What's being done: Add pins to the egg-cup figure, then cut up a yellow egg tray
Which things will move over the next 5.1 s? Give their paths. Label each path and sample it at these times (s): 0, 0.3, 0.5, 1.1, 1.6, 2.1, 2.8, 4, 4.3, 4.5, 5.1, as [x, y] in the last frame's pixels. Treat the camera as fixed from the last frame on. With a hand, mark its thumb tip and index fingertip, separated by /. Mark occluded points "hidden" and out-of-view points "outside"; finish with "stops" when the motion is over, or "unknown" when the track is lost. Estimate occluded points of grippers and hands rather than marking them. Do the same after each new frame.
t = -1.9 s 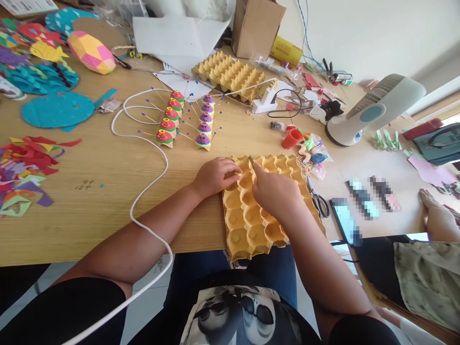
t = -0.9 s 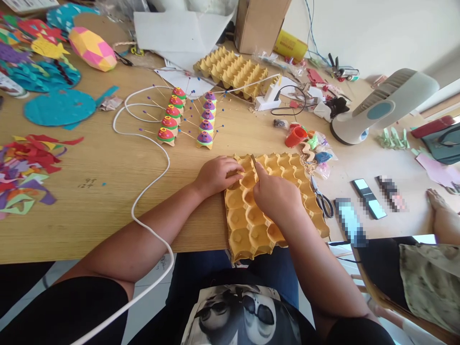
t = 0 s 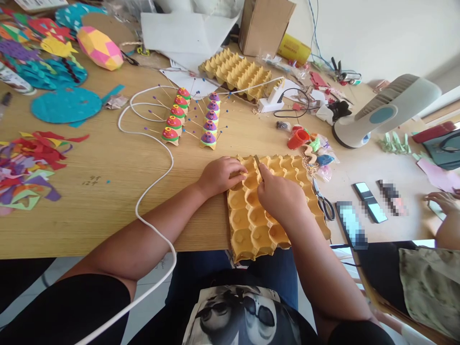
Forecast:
utility knife: [258, 165] [257, 164] [258, 163] [258, 163] [259, 164] [258, 164] [256, 162] [255, 157] [258, 165] [262, 175] [262, 178]
right hand: [264, 183]/[262, 164] [265, 183]/[260, 164] [265, 181]/[260, 163] [266, 179]/[262, 162] [264, 182]/[263, 163] [263, 183]/[263, 164] [260, 183]/[261, 160] [258, 174]/[256, 152] [262, 190]/[262, 162] [271, 197]/[268, 174] [271, 202]/[268, 180]

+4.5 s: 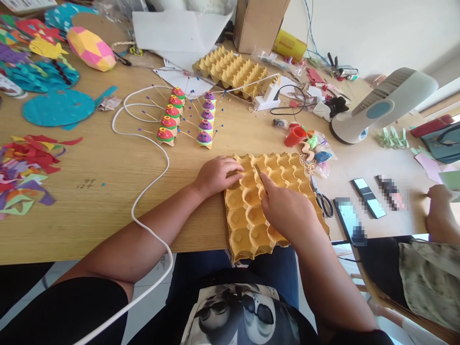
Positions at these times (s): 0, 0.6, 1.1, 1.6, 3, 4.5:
utility knife: [259, 173] [259, 176] [259, 177] [257, 172] [259, 179] [266, 190]
right hand: [268, 196]/[265, 172] [269, 200]/[265, 178] [267, 202]/[265, 178] [264, 196]/[262, 174] [267, 204]/[265, 181] [274, 221]/[271, 193]

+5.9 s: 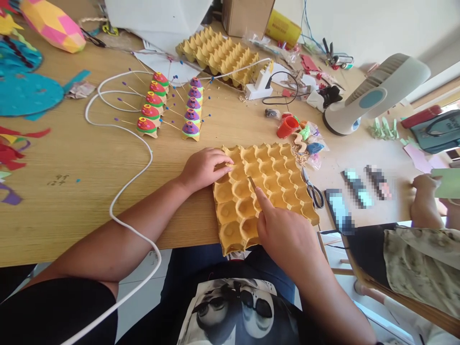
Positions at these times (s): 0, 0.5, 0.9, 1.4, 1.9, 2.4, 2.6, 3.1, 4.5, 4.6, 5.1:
right hand: [264, 216]/[258, 188] [266, 218]/[261, 189] [267, 219]/[261, 190] [266, 213]/[260, 186] [263, 213]/[259, 186] [264, 212]/[259, 186] [265, 212]/[260, 186] [263, 212]/[258, 186] [273, 211]/[268, 184] [269, 210]/[265, 184] [261, 213]/[257, 187]

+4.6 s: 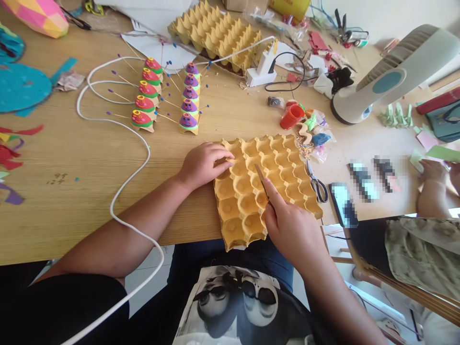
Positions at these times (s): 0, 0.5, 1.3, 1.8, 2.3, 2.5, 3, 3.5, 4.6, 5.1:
utility knife: [262, 177] [254, 178] [252, 174] [251, 173] [252, 174] [253, 179] [250, 179] [251, 179] [249, 171] [250, 170]
right hand: [271, 207]/[267, 180] [263, 209]/[260, 182] [261, 206]/[257, 178] [260, 206]/[258, 178] [260, 205]/[257, 178] [259, 212]/[259, 184] [253, 212]/[254, 185] [255, 211]/[256, 182] [253, 205]/[253, 176] [254, 199]/[254, 174]

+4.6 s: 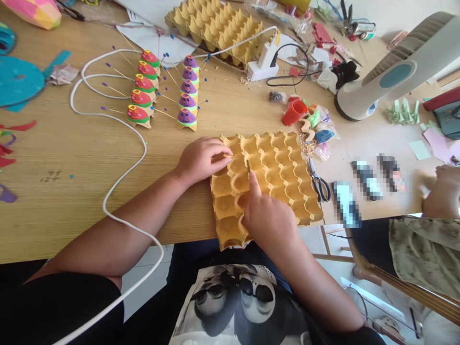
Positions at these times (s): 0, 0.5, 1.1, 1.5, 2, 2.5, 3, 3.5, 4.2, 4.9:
utility knife: [249, 169] [250, 168] [252, 176] [250, 169] [253, 178] [252, 176] [252, 175] [252, 175] [251, 173] [253, 180]
right hand: [254, 204]/[254, 174] [254, 198]/[255, 173] [257, 207]/[257, 178] [256, 202]/[255, 172] [258, 206]/[259, 178] [258, 207]/[258, 178] [257, 204]/[257, 175] [256, 206]/[256, 176] [257, 205]/[257, 176] [261, 213]/[260, 182]

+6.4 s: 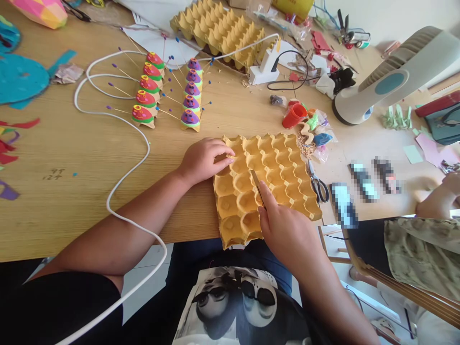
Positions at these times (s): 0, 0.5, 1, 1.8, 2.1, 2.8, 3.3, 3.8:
right hand: [263, 211]/[263, 181] [261, 210]/[260, 180] [264, 207]/[260, 179] [267, 213]/[264, 184] [264, 205]/[262, 175] [265, 203]/[261, 175] [269, 200]/[262, 175] [271, 205]/[262, 176]

